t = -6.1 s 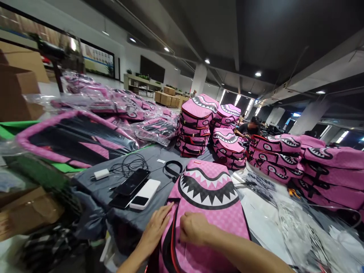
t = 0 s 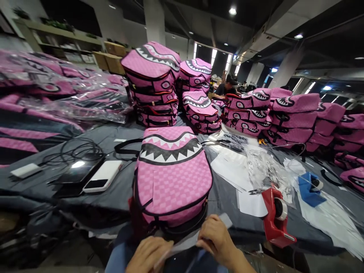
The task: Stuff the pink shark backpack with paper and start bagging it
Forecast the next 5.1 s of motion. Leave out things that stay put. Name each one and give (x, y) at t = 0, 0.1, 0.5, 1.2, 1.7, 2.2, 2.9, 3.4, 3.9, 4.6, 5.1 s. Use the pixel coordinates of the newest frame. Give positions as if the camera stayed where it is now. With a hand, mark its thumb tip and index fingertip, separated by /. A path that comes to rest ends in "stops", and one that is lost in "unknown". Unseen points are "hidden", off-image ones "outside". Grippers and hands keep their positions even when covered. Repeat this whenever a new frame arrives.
translucent white wrapping paper: (187, 243) (182, 240) (177, 233) (196, 226) (196, 224) (181, 226) (183, 230) (179, 229) (181, 231) (187, 231) (185, 230)
right hand: (194, 240)/(196, 241) (195, 233)/(196, 234) (194, 225)/(186, 225) (208, 207)/(213, 209) (210, 210)/(211, 205) (199, 222)/(203, 218) (200, 225)/(204, 217) (200, 223)/(203, 219) (198, 226)/(201, 216) (198, 224)/(198, 218) (195, 228)/(199, 219)

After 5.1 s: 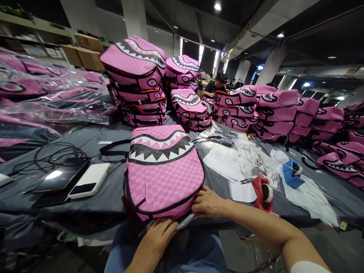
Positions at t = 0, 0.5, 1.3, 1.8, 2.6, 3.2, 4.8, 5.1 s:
pink shark backpack: (164, 173) (158, 157) (159, 157) (161, 160) (165, 169) (164, 167) (167, 167) (167, 167)
translucent white wrapping paper: (182, 222) (167, 198) (170, 186) (174, 202) (175, 216) (175, 216) (185, 218) (185, 219)
right hand: (192, 220)/(195, 212) (187, 193)/(194, 180) (179, 188)/(183, 180) (184, 195)/(186, 195) (185, 217)/(184, 207) (184, 213)/(184, 213) (191, 218)/(190, 219) (190, 202)/(192, 202)

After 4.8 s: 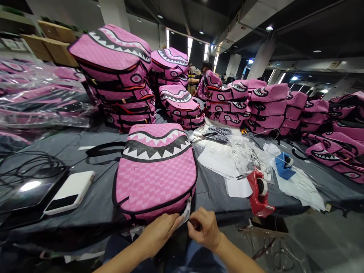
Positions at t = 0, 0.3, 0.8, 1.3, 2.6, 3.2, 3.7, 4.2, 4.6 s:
pink shark backpack: (156, 170) (156, 170) (156, 170) (156, 170) (156, 170) (156, 170) (156, 170) (156, 170) (164, 166)
translucent white wrapping paper: (182, 218) (181, 219) (184, 213) (183, 212) (183, 213) (174, 223) (165, 218) (168, 216) (175, 214)
left hand: (181, 217)/(178, 227) (180, 219)/(175, 230) (180, 219)/(176, 225) (180, 221)/(176, 227) (180, 222)/(173, 229) (163, 225)/(169, 222) (138, 221)/(153, 217) (137, 219)/(156, 214) (166, 218)/(175, 205)
right hand: (188, 218)/(187, 219) (186, 202)/(188, 202) (186, 202)/(191, 204) (185, 205)/(191, 203) (193, 194)/(191, 199) (175, 225)/(176, 214) (177, 215)/(182, 211) (174, 225)/(183, 210) (176, 213)/(182, 207)

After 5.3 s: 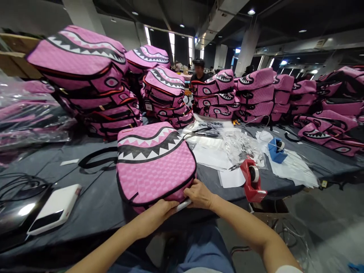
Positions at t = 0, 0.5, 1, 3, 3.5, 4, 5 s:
pink shark backpack: (155, 165) (156, 165) (157, 164) hidden (159, 158) (161, 157) (163, 156)
translucent white wrapping paper: (182, 206) (181, 209) (183, 207) hidden (184, 194) (187, 190) (187, 189)
piece of clear tape: hidden hidden hidden (262, 204) (188, 208) (184, 201) (183, 197)
left hand: (177, 208)/(183, 207) (170, 213)/(178, 214) (189, 199)/(188, 208) unknown
right hand: (183, 204)/(184, 196) (181, 212)/(183, 201) (181, 208)/(184, 201) (263, 196)/(262, 205) (192, 199)/(189, 206) (182, 201)/(181, 205) (184, 203)/(183, 203)

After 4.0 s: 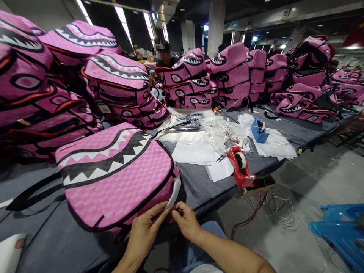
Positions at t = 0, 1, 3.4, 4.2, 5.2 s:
pink shark backpack: (118, 176) (122, 174) (140, 184) (109, 192) (107, 194)
translucent white wrapping paper: (172, 197) (171, 197) (105, 265) outside outside
left hand: (170, 210)/(170, 203) (167, 208)/(164, 197) outside (104, 253)/(103, 265) unknown
right hand: (169, 210)/(170, 214) (171, 213)/(170, 212) (176, 190)/(175, 175) (154, 196)/(150, 186) (155, 251)/(151, 239)

